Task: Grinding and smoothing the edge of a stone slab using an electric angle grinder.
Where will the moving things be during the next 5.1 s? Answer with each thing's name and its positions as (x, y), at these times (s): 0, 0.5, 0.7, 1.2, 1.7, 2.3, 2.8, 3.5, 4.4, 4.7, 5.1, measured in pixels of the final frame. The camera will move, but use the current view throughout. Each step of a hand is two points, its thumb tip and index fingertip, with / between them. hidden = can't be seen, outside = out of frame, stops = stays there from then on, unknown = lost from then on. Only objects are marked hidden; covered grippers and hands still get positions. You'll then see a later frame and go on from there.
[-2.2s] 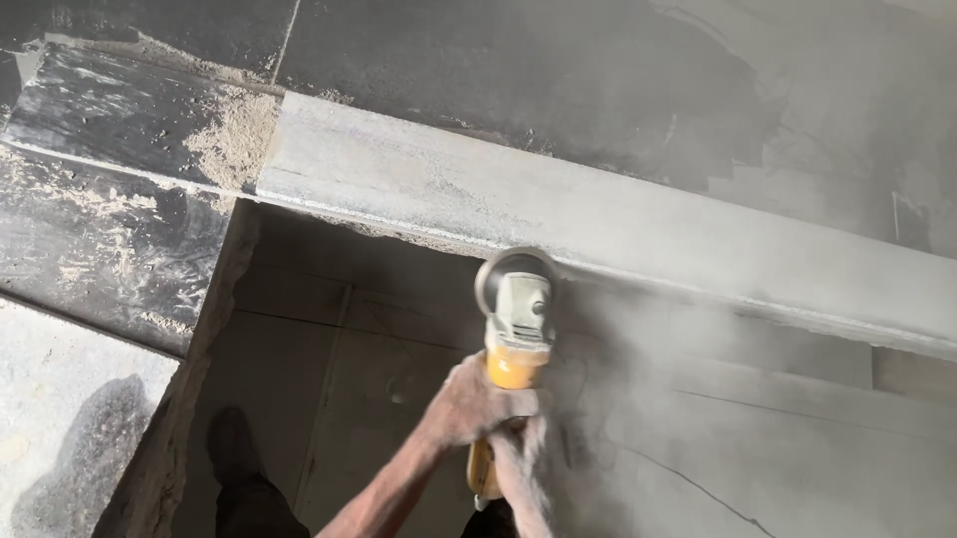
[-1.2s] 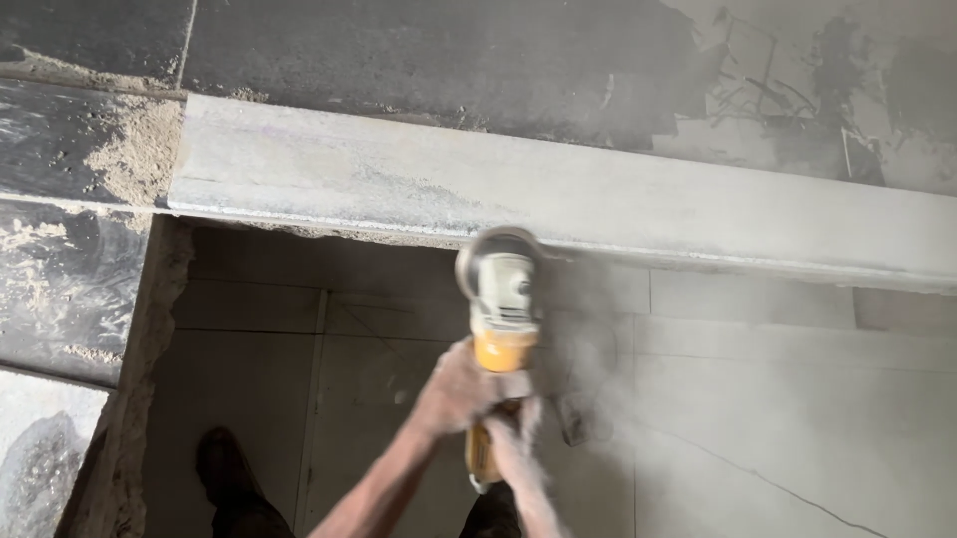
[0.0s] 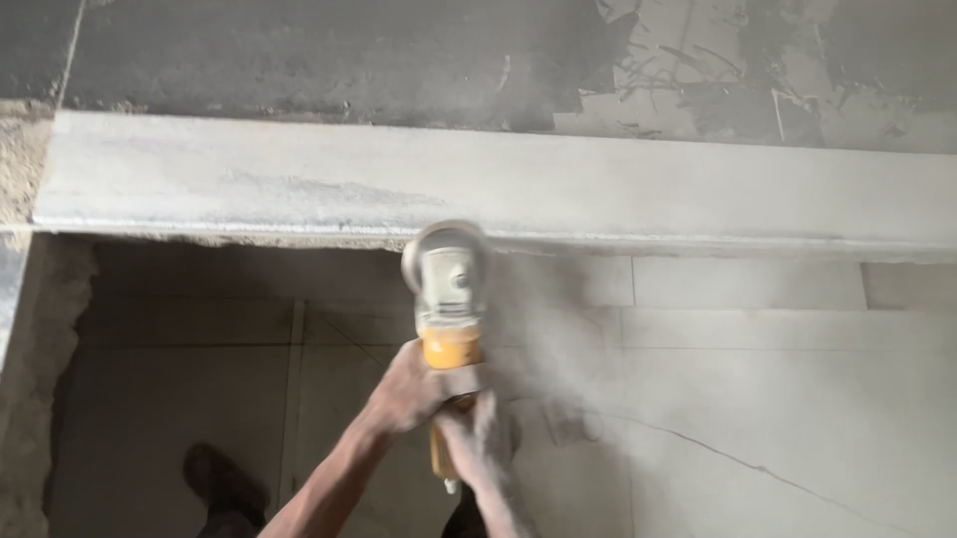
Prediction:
yellow electric angle grinder: (452, 342) (457, 329) (476, 335) (491, 343) (586, 342) (606, 345) (543, 347) (530, 358) (520, 376) (431, 371) (466, 374)
left hand: (479, 376)/(474, 364) (491, 361)/(480, 355) (503, 365)/(492, 360) (520, 374)/(509, 362) (613, 378)/(583, 354) (635, 374)/(605, 350) (586, 374)/(565, 366) (570, 382)/(555, 368) (525, 410)/(507, 377) (444, 399)/(448, 383) (454, 413)/(447, 380)
right hand: (438, 403)/(459, 372) (454, 384)/(471, 366) (458, 393)/(466, 373) (488, 399)/(502, 374) (557, 389)/(565, 365) (579, 392)/(585, 365) (528, 405)/(542, 385) (526, 417)/(538, 393) (508, 435)/(524, 406) (443, 435)/(464, 405) (467, 435)/(491, 406)

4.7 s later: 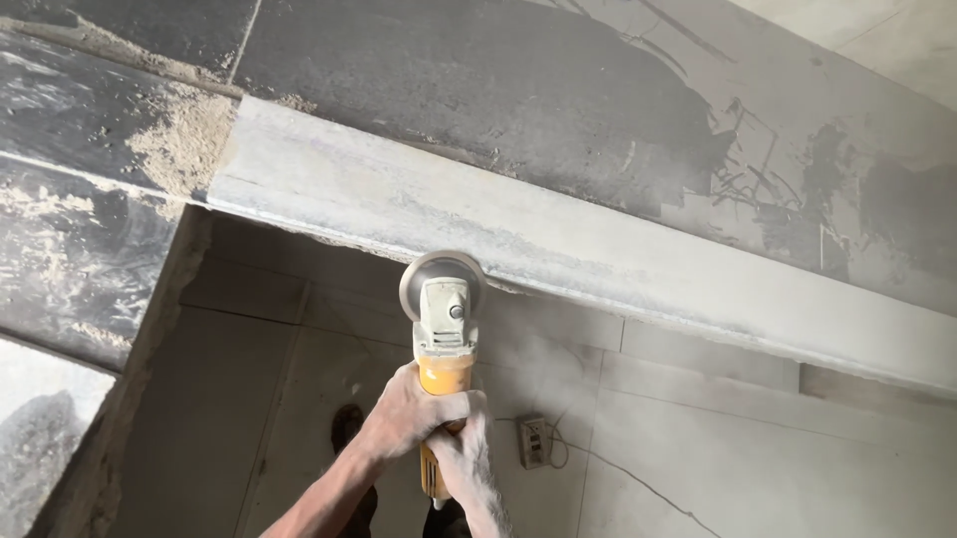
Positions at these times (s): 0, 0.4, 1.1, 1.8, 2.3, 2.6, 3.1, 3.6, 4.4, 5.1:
yellow electric angle grinder: (444, 369) (476, 377) (376, 353) (264, 343) (242, 345) (193, 333) (298, 343) (347, 350) (319, 347) (229, 330)
left hand: (480, 407)/(471, 387) (489, 423)/(471, 384) (377, 392)/(373, 366) (256, 380)/(269, 373) (226, 373)/(244, 365) (193, 362)/(219, 354) (287, 381)/(303, 361) (330, 381)/(331, 365) (305, 384)/(309, 357) (222, 370)/(243, 356)
right hand: (438, 431)/(460, 402) (458, 432)/(482, 405) (372, 418)/(397, 380) (282, 413)/(294, 387) (249, 405)/(274, 369) (207, 395)/(240, 360) (306, 409)/(336, 371) (345, 412)/(372, 382) (317, 412)/(355, 376) (237, 397)/(269, 365)

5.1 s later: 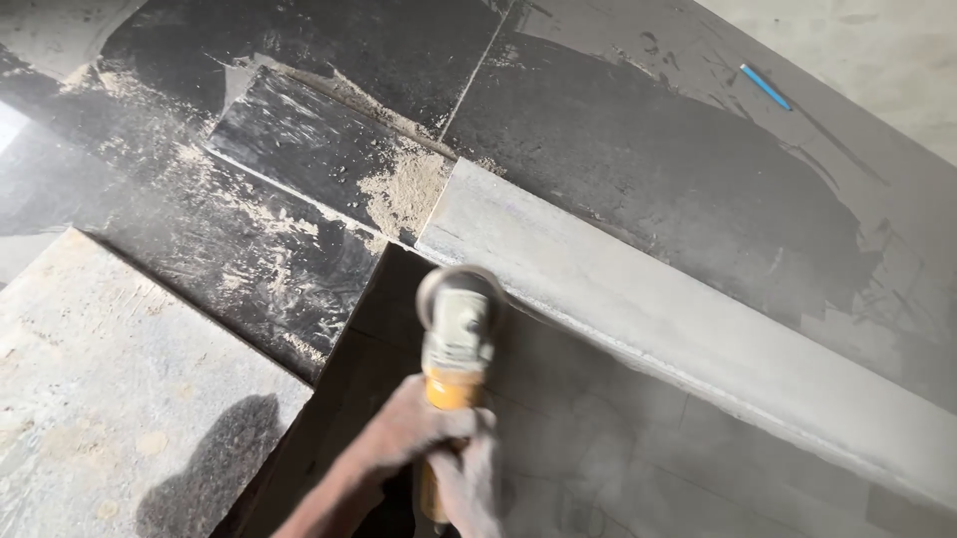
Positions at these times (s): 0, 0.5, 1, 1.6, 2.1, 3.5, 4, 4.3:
yellow electric angle grinder: (452, 383) (532, 423) (522, 406) (522, 397) (612, 441) (672, 463) (619, 432) (690, 474)
left hand: (479, 425)/(480, 412) (562, 463)/(544, 440) (574, 456)/(554, 450) (575, 453)/(557, 440) (672, 492)/(630, 452) (726, 513)/(691, 471) (675, 479)/(644, 462) (757, 524)/(711, 483)
right hand: (433, 443)/(456, 418) (501, 481)/(520, 455) (493, 462)/(518, 438) (491, 450)/(511, 436) (559, 486)/(584, 463) (622, 494)/(630, 474) (587, 472)/(602, 444) (636, 505)/(651, 484)

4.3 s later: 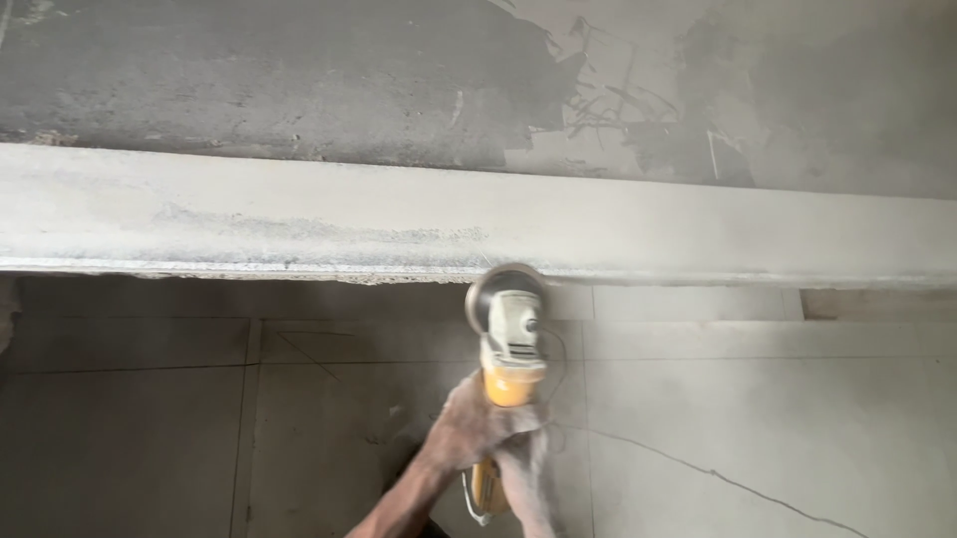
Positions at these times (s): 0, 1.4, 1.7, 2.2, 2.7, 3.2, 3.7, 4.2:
yellow electric angle grinder: (510, 380) (616, 361) (590, 368) (614, 357) (440, 369) (425, 388) (187, 420) (125, 439)
left hand: (540, 411)/(515, 383) (652, 393)/(616, 368) (632, 400)/(597, 373) (651, 392)/(610, 369) (483, 390)/(479, 385) (437, 422)/(429, 402) (198, 450)/(227, 437) (131, 473)/(172, 453)
right hand: (485, 428)/(502, 398) (586, 407)/(593, 385) (570, 414)/(581, 389) (586, 406)/(593, 380) (441, 424)/(457, 393) (431, 445)/(444, 412) (207, 477)/(237, 430) (145, 493)/(184, 433)

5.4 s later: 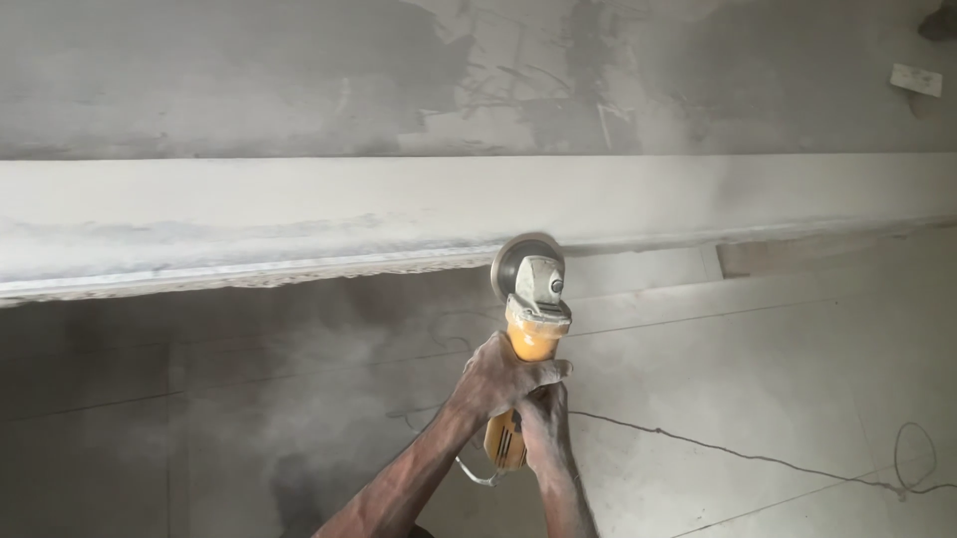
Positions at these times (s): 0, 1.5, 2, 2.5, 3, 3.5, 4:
yellow electric angle grinder: (532, 339) (612, 325) (625, 329) (605, 322) (573, 322) (612, 314) (672, 304)
left hand: (560, 374)/(536, 362) (658, 346)/(631, 324) (674, 350)/(640, 340) (657, 339)/(620, 325) (628, 338)/(598, 332) (671, 328)/(628, 314) (722, 322)/(683, 314)
right hand: (504, 382)/(512, 360) (602, 362)/(596, 342) (600, 375)/(603, 349) (593, 360)/(591, 329) (578, 353)/(573, 323) (611, 346)/(608, 319) (656, 342)/(648, 324)

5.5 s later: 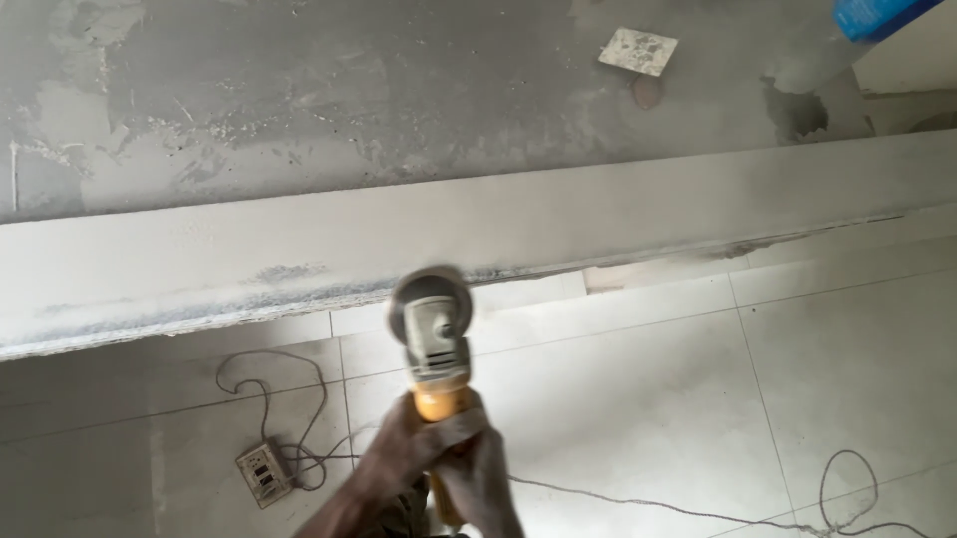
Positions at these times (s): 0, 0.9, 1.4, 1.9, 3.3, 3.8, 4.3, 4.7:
yellow electric angle grinder: (440, 393) (473, 385) (488, 386) (590, 375) (648, 365) (702, 369) (734, 353) (747, 347)
left hand: (478, 421)/(468, 406) (513, 409)/(499, 398) (536, 404)/(519, 398) (634, 397)/(595, 384) (709, 392)/(677, 380) (762, 393)/(709, 378) (805, 374)/(765, 365) (819, 369)/(784, 363)
right hand: (431, 443)/(443, 397) (455, 429)/(471, 388) (482, 425)/(488, 391) (569, 423)/(571, 392) (632, 413)/(630, 390) (677, 416)/(675, 394) (711, 402)/(704, 374) (730, 396)/(723, 372)

